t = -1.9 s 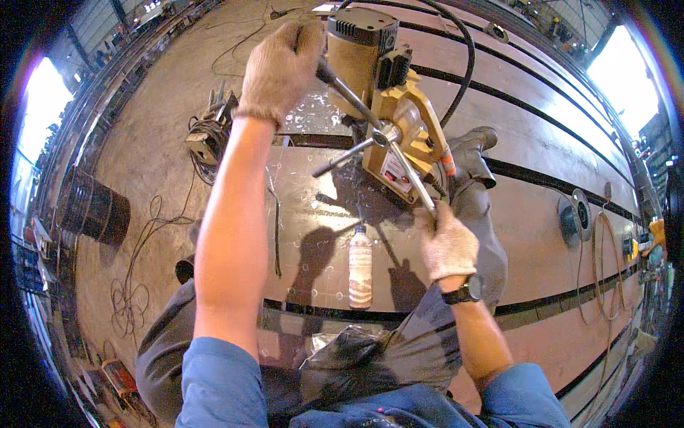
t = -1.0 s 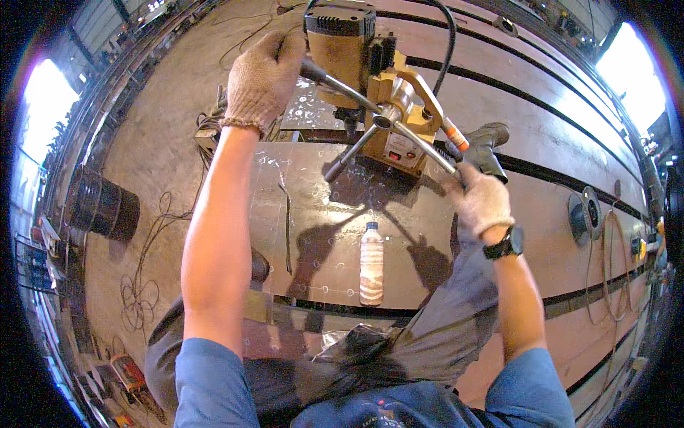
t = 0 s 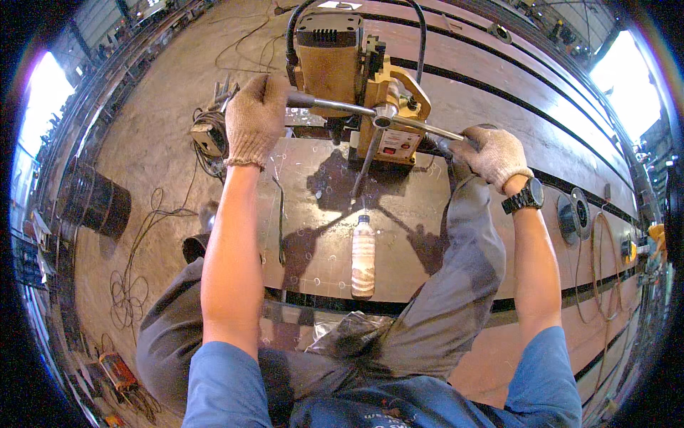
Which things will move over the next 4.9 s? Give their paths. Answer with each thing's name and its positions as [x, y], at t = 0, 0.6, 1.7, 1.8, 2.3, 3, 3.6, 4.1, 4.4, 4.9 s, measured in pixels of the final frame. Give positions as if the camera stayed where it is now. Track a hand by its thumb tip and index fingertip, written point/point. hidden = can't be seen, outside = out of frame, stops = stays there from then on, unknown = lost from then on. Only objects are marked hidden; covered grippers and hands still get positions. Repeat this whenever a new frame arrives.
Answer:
yellow magnetic drill press: [369, 92] [365, 100] [366, 99] [368, 100] [363, 100] [357, 101] stops
left hand: [281, 77]/[276, 91] [273, 104]/[266, 108] [364, 51]/[335, 21] [360, 51]/[331, 22] [358, 53]/[334, 22] [359, 52]/[331, 22] [352, 52]/[326, 21] [355, 50]/[331, 20] [359, 49]/[343, 20] [354, 57]/[341, 23]
right hand: [455, 144]/[468, 142] [414, 155]/[425, 157] [424, 149]/[439, 157] [427, 151]/[441, 159] [432, 146]/[447, 154] [434, 147]/[451, 157] [430, 150]/[445, 156] [432, 146]/[453, 157] stops

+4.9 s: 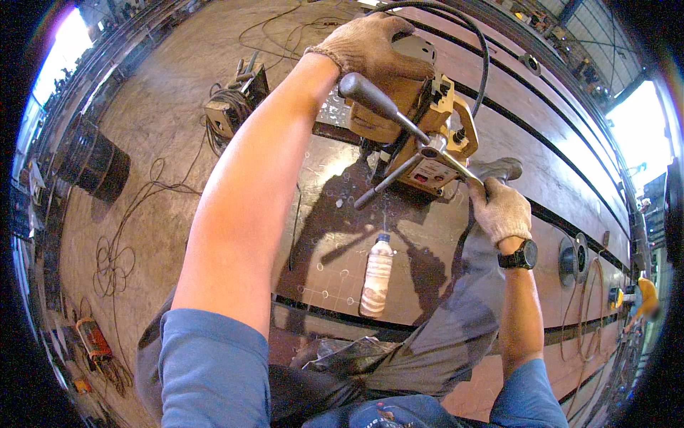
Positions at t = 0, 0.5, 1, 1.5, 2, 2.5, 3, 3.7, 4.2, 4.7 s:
yellow magnetic drill press: [409, 120] [413, 120] [416, 120] [415, 120] [394, 112] [442, 132] [427, 116] [430, 122] [428, 121] [424, 123]
left hand: [424, 74]/[412, 31] [427, 73]/[411, 30] [423, 73]/[406, 30] [436, 192]/[417, 193] [401, 174]/[392, 166] [316, 151]/[319, 142] [561, 232]/[555, 210] [364, 85]/[338, 85] [383, 74]/[348, 75] [373, 72]/[341, 76]
right hand: [474, 182]/[490, 196] [474, 184]/[489, 196] [472, 183]/[487, 196] [473, 193]/[479, 204] [459, 185]/[469, 194] [491, 202]/[493, 203] [399, 212]/[409, 207] [491, 197]/[501, 195] [502, 188]/[510, 190] [360, 291]/[382, 287]

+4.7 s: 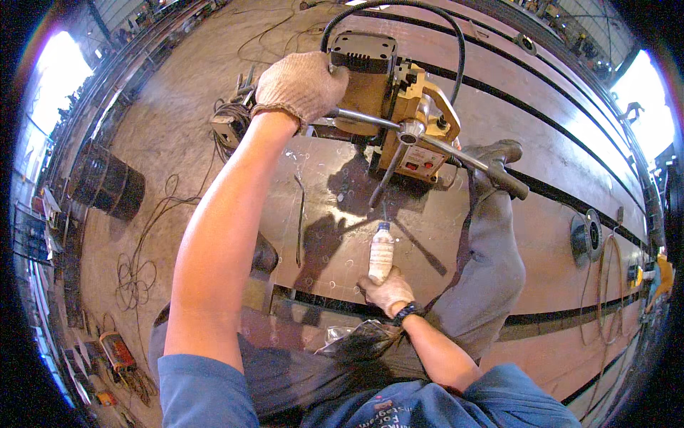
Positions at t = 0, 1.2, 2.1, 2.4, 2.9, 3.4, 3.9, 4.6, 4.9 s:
yellow magnetic drill press: [398, 109] [403, 113] [415, 113] [398, 108] stops
left hand: [342, 70]/[318, 78] [343, 74]/[328, 84] [348, 76]/[338, 79] [338, 85]/[316, 83] [340, 82]/[313, 83] [333, 83]/[309, 83] [331, 82]/[306, 85] stops
right hand: [366, 279]/[388, 275] [380, 184]/[377, 184] [384, 182]/[389, 182] [370, 188]/[374, 192] [372, 190]/[377, 189] [372, 191]/[375, 190] [374, 191]/[377, 190] [376, 193]/[381, 188] [378, 194]/[384, 186]

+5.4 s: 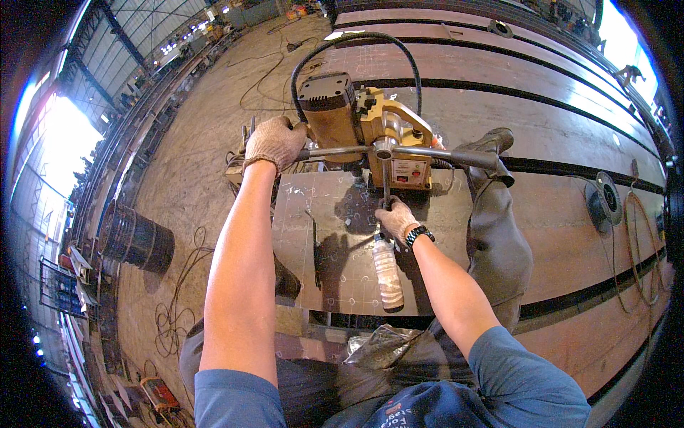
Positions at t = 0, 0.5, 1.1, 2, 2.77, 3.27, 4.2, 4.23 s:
thin dark hooked metal rod: [314, 247] [314, 247] [314, 247] [314, 247] [313, 237] [313, 230] [360, 208] [362, 208]
left hand: [305, 123]/[286, 135] [305, 123]/[287, 135] [301, 123]/[287, 134] [415, 179]/[407, 182] [319, 180]/[311, 166] [321, 248]/[315, 251] [356, 228]/[358, 232] [351, 229]/[352, 233]
right hand: [378, 211]/[383, 206] [380, 211]/[385, 205] [379, 212]/[386, 204] [468, 194]/[469, 184] [408, 194]/[406, 170] [438, 205]/[445, 193] [407, 208]/[413, 202] [405, 208]/[411, 203]

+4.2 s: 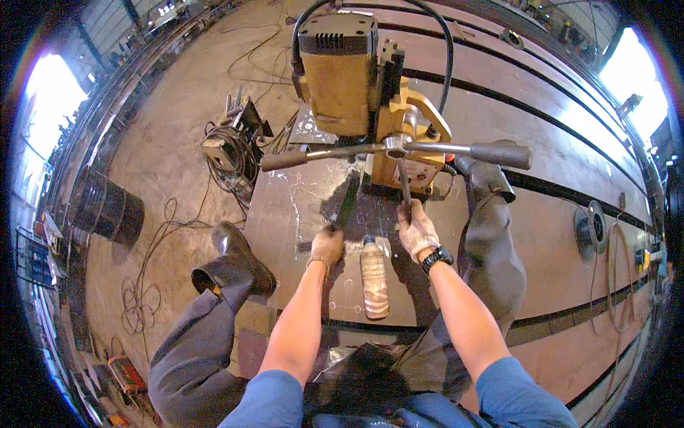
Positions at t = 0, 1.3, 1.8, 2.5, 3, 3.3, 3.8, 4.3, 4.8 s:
yellow magnetic drill press: [381, 116] [379, 115] [359, 109] [346, 107] [342, 116] [343, 112] [347, 124] [341, 123] [343, 120]
thin dark hooked metal rod: [346, 203] [290, 258] stops
left hand: [331, 225]/[331, 229] [287, 62]/[280, 79] [276, 85]/[268, 107] [278, 91]/[273, 110] [242, 120]/[245, 136] [233, 138]/[237, 152] [306, 75]/[299, 46] [311, 75]/[305, 45] [319, 71]/[303, 46]
right hand: [398, 212]/[403, 205] [458, 199]/[466, 189] [453, 184]/[457, 173] [449, 150]/[456, 141] [446, 150]/[458, 142] [449, 161]/[450, 155] [415, 186]/[422, 176] [425, 176]/[432, 167] [432, 178]/[439, 168]

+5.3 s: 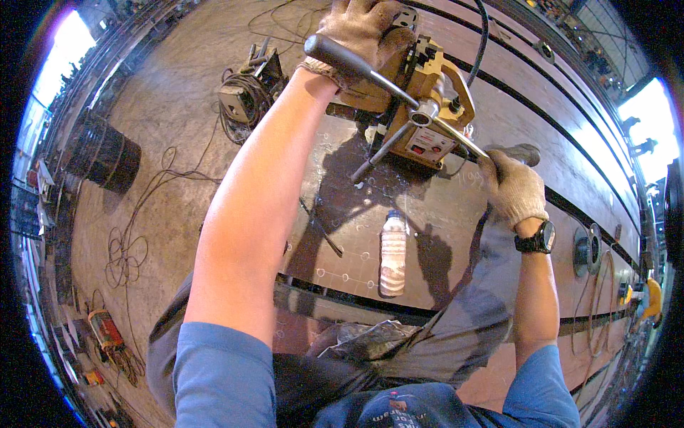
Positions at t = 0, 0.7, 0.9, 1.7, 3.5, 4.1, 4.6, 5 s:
yellow magnetic drill press: [410, 92] [409, 88] [412, 90] [398, 85] [424, 107] [431, 97] [424, 96] [398, 90]
left hand: [412, 36]/[397, 6] [365, 88]/[349, 83] [430, 162]/[415, 169] [279, 104]/[278, 116] [298, 20]/[282, 24] [369, 24]/[341, 34] [355, 26]/[328, 33] [321, 24]/[292, 35]
right hand: [487, 165]/[492, 159] [483, 159]/[493, 161] [486, 162]/[497, 166] [404, 246]/[428, 228] outside [434, 247]/[438, 248] [420, 270]/[426, 264] [402, 260]/[404, 261]

